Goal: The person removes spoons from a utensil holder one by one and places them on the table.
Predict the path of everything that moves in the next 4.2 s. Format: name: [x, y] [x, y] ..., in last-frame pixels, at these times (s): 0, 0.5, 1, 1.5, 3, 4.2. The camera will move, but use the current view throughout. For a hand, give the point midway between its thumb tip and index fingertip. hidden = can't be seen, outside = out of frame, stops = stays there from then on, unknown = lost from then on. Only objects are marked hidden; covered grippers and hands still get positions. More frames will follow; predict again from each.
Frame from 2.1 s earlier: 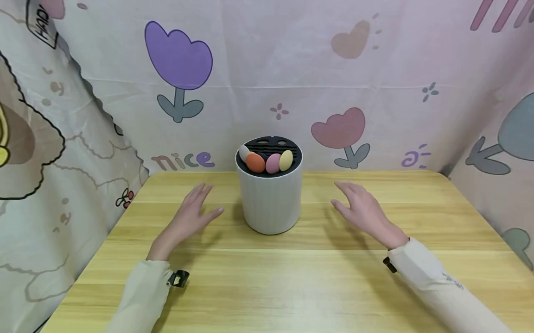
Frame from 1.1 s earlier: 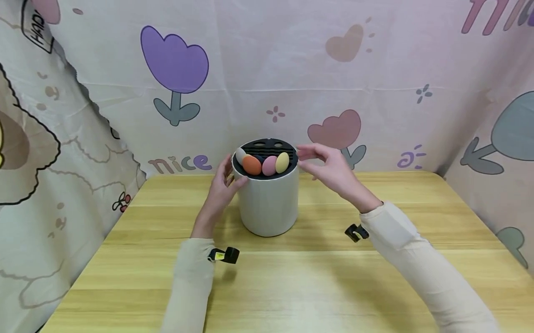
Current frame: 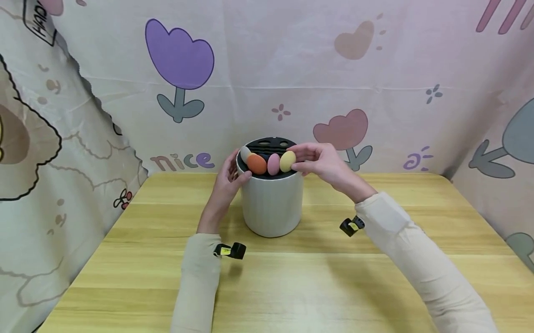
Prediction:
yellow long-handled spoon: [287, 161] [287, 161] [287, 157] [287, 148] [290, 111] [306, 104]
right hand: [285, 159] [286, 160] [287, 154] [287, 145] [290, 106] [302, 101]

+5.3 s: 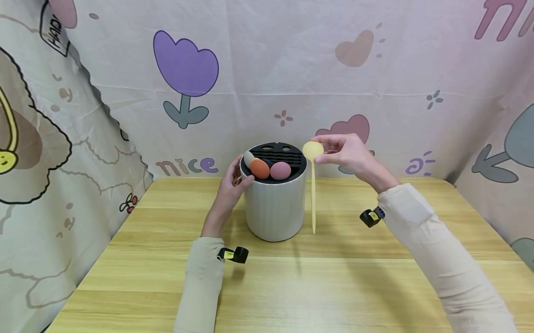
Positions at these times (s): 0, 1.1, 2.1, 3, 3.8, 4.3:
yellow long-handled spoon: [313, 152] [320, 181] [314, 211] stops
right hand: [309, 150] [316, 180] [310, 209] stops

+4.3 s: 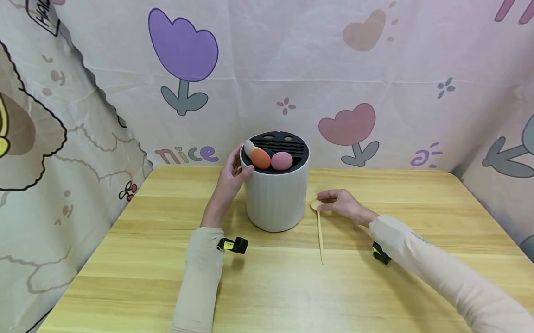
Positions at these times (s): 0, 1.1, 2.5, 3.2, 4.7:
pink long-handled spoon: [281, 161] [281, 161] [282, 159] [288, 152] [299, 102]
right hand: [313, 204] [321, 143] [282, 161] [287, 154] [298, 99]

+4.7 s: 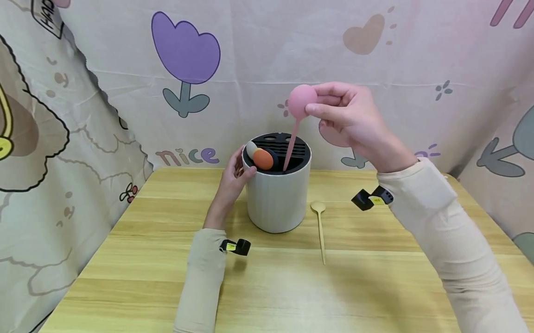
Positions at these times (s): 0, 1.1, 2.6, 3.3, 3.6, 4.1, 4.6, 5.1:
pink long-handled spoon: [301, 103] [311, 123] [321, 172] [323, 192] [324, 196] [330, 206] [334, 205] [335, 205]
right hand: [301, 100] [308, 122] [318, 173] [320, 192] [321, 197] [326, 206] stops

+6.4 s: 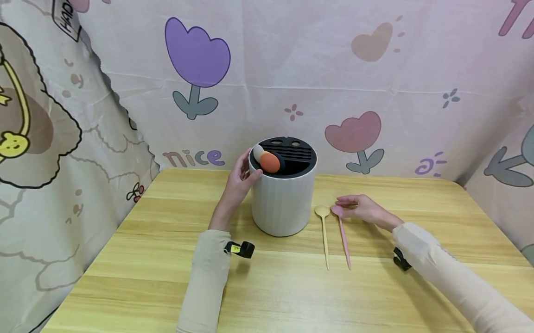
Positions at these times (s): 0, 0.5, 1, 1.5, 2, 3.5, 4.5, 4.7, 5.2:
right hand: [334, 207] [334, 208] [335, 204] [336, 189] [332, 174] [283, 158] [282, 160] [283, 162] [286, 165]

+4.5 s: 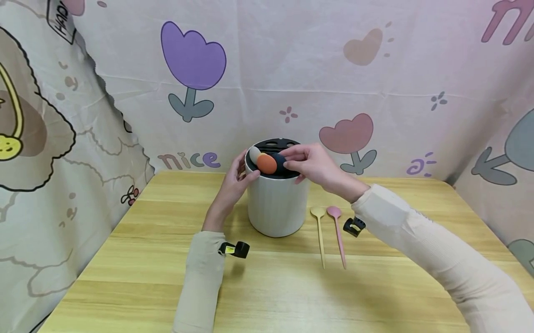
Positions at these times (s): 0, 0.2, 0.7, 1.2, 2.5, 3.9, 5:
dark blue long-handled spoon: [279, 163] [281, 163] [284, 162] [286, 154] [296, 110] [320, 150] [319, 184]
right hand: [277, 161] [278, 163] [282, 166] [285, 157] [296, 112] [318, 145] [315, 184]

